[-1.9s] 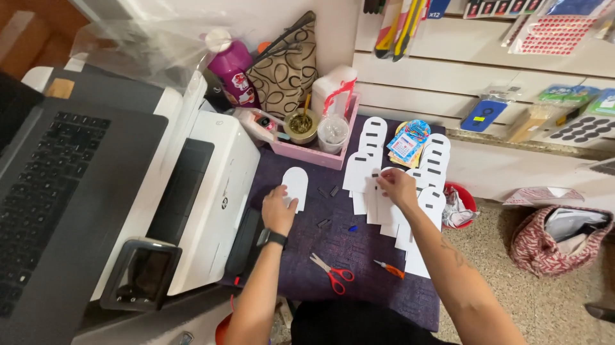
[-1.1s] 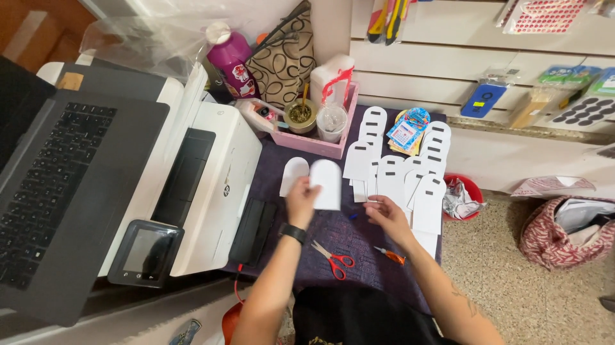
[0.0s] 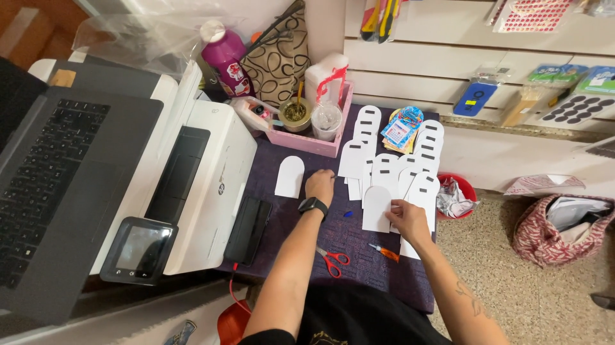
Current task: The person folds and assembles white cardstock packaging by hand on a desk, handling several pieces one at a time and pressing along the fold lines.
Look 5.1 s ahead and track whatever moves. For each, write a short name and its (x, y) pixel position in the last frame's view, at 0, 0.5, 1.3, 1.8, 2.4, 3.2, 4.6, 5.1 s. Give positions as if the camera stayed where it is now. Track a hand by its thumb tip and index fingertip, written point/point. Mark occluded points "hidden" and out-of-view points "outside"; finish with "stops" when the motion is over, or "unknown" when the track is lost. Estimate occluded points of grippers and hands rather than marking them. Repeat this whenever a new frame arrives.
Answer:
orange glue tube: (386, 253) (386, 253) (383, 244) (428, 179) (436, 169) (448, 182) stops
small black magnet strip: (332, 177) (327, 175) (361, 163) (393, 170) (401, 153) (400, 158) stops
left hand: (332, 178)/(333, 177) (330, 179)/(328, 173) (364, 169)/(364, 163) (391, 172)/(393, 165) (398, 174)/(399, 150) (399, 170)/(401, 146) stops
right hand: (386, 215)/(391, 203) (389, 217)/(392, 205) (377, 246)/(380, 240) (394, 175)/(394, 174) (421, 171)/(406, 154) (422, 175)/(424, 169) stops

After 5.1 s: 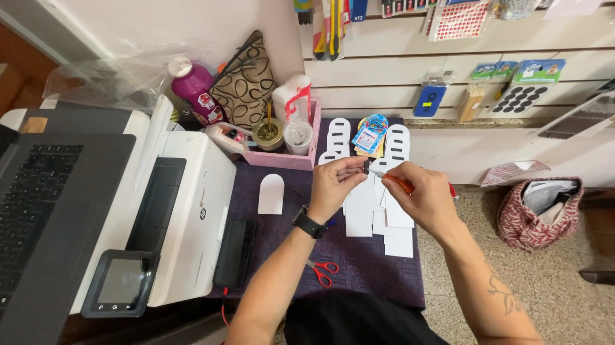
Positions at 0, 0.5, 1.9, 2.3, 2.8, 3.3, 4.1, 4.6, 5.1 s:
orange glue tube: (396, 181) (397, 181) (396, 180) (396, 181) (398, 180) (398, 179) (397, 196) (371, 263) (372, 266)
small black magnet strip: (366, 166) (367, 167) (368, 168) (367, 168) (367, 169) (367, 170) (358, 169) (352, 195) (368, 229)
left hand: (367, 177)/(364, 156) (368, 177)/(366, 156) (369, 178)/(367, 158) (369, 178)/(366, 158) (369, 179)/(365, 158) (369, 179)/(366, 159) (361, 178)/(356, 158) (353, 202)/(354, 188) (369, 237)/(370, 219)
right hand: (388, 181)/(388, 176) (389, 179)/(391, 175) (389, 180)/(389, 175) (388, 181)/(388, 176) (390, 179)/(391, 175) (390, 179)/(390, 174) (387, 195)/(390, 189) (365, 261)/(367, 258) (370, 229)/(361, 232)

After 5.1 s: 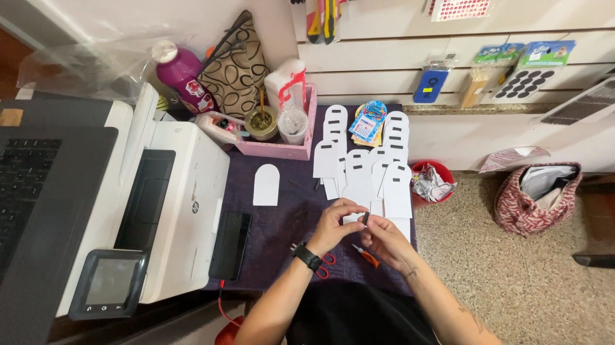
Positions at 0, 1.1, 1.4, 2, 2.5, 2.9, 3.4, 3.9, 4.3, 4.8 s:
white arched card: (357, 201) (358, 208) (369, 207) (377, 211) (376, 210) (377, 210) (372, 209) (371, 209) (371, 208) (372, 203)
small black magnet strip: (365, 218) (394, 225) (390, 209) (382, 190) (379, 190) (379, 190) (375, 188) (376, 187) (374, 186) (371, 181)
left hand: (366, 227)/(367, 209) (353, 206)/(354, 184) (360, 198)/(361, 175) (368, 193)/(371, 177) (374, 192)/(375, 179) (375, 191)/(375, 181) (372, 188)/(374, 180) (371, 187)/(373, 179) (369, 185)/(370, 177) (367, 181)/(366, 172)
right hand: (367, 219)/(358, 222) (394, 227)/(391, 224) (384, 214)/(386, 205) (389, 191)/(386, 188) (387, 191)/(384, 186) (386, 191)/(383, 186) (382, 190)/(377, 184) (382, 189)/(378, 183) (385, 188)/(379, 181) (381, 189)/(391, 165)

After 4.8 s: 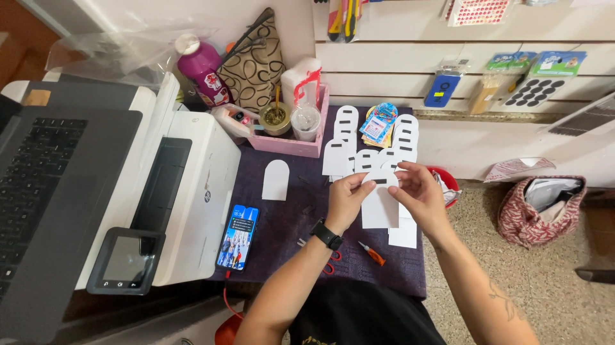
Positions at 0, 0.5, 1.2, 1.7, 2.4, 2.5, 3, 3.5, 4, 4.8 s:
left hand: (376, 181)/(374, 172) (377, 183)/(376, 172) (367, 184)/(353, 172) (368, 183)/(349, 171) (372, 184)/(351, 171) (371, 184)/(351, 171) (372, 184)/(352, 170) (375, 183)/(355, 167) (372, 183)/(354, 167) (373, 189)/(359, 175)
right hand: (389, 189)/(399, 166) (383, 187)/(393, 170) (376, 184)/(391, 170) (377, 182)/(400, 175) (378, 183)/(400, 174) (378, 183)/(401, 174) (380, 183)/(403, 175) (379, 182)/(402, 174) (380, 182)/(403, 177) (384, 189)/(402, 183)

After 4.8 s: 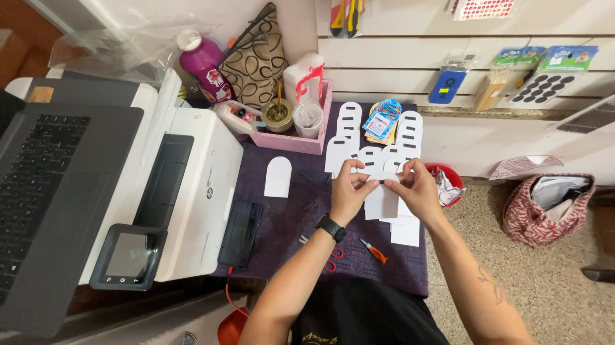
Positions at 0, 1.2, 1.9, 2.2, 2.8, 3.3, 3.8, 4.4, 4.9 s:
white arched card: (381, 196) (383, 201) (369, 240) (374, 239) (388, 195) (387, 197) (385, 192) stops
white arched card: (278, 177) (278, 177) (278, 177) (278, 177) (278, 177) (278, 177) (281, 174) (277, 176) (363, 195)
small black magnet strip: (381, 182) (382, 187) (367, 227) (369, 224) (387, 182) stops
left hand: (376, 182)/(362, 169) (377, 189)/(363, 171) (365, 230)/(354, 217) (370, 229)/(360, 214) (355, 229)/(349, 220) (333, 220)/(331, 218) (290, 186)/(269, 170) (285, 186)/(257, 166) (371, 221)/(348, 183)
right hand: (388, 183)/(406, 177) (383, 188)/(401, 178) (373, 240)/(379, 236) (380, 241)/(382, 237) (398, 198)/(401, 194) (405, 203)/(405, 197) (394, 225)/(396, 216) (388, 227)/(389, 216) (363, 201)/(364, 193)

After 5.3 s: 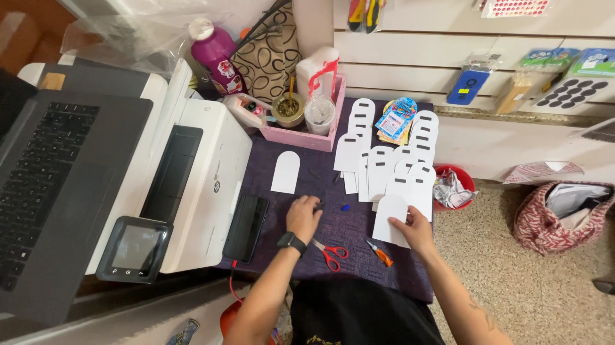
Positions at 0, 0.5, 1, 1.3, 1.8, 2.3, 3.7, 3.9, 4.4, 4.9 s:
white arched card: (390, 219) (374, 210) stops
orange glue tube: (381, 254) (381, 254) (381, 254) (381, 254) (381, 254) (381, 254) (382, 248) (399, 217) (398, 207) (400, 207)
small black magnet strip: (320, 205) (320, 205) (320, 205) (317, 202) (339, 196) (350, 190) (367, 188) (370, 187) (374, 192) (377, 193)
left hand: (320, 211)/(319, 203) (317, 201)/(317, 201) (309, 193)/(310, 192) (317, 205)/(317, 198) (338, 197)/(338, 191) (337, 189)/(336, 184) (367, 196)/(368, 182) (371, 197)/(370, 179) (377, 200)/(377, 183) (379, 200)/(378, 183)
right hand: (389, 219)/(397, 211) (376, 214)/(384, 201) (384, 241)/(385, 228) (382, 245)/(383, 233) (341, 202)/(341, 195) (351, 191)/(349, 190) (381, 250)/(383, 248) (396, 222)/(394, 216) (393, 209)/(393, 204) (396, 208)/(395, 204)

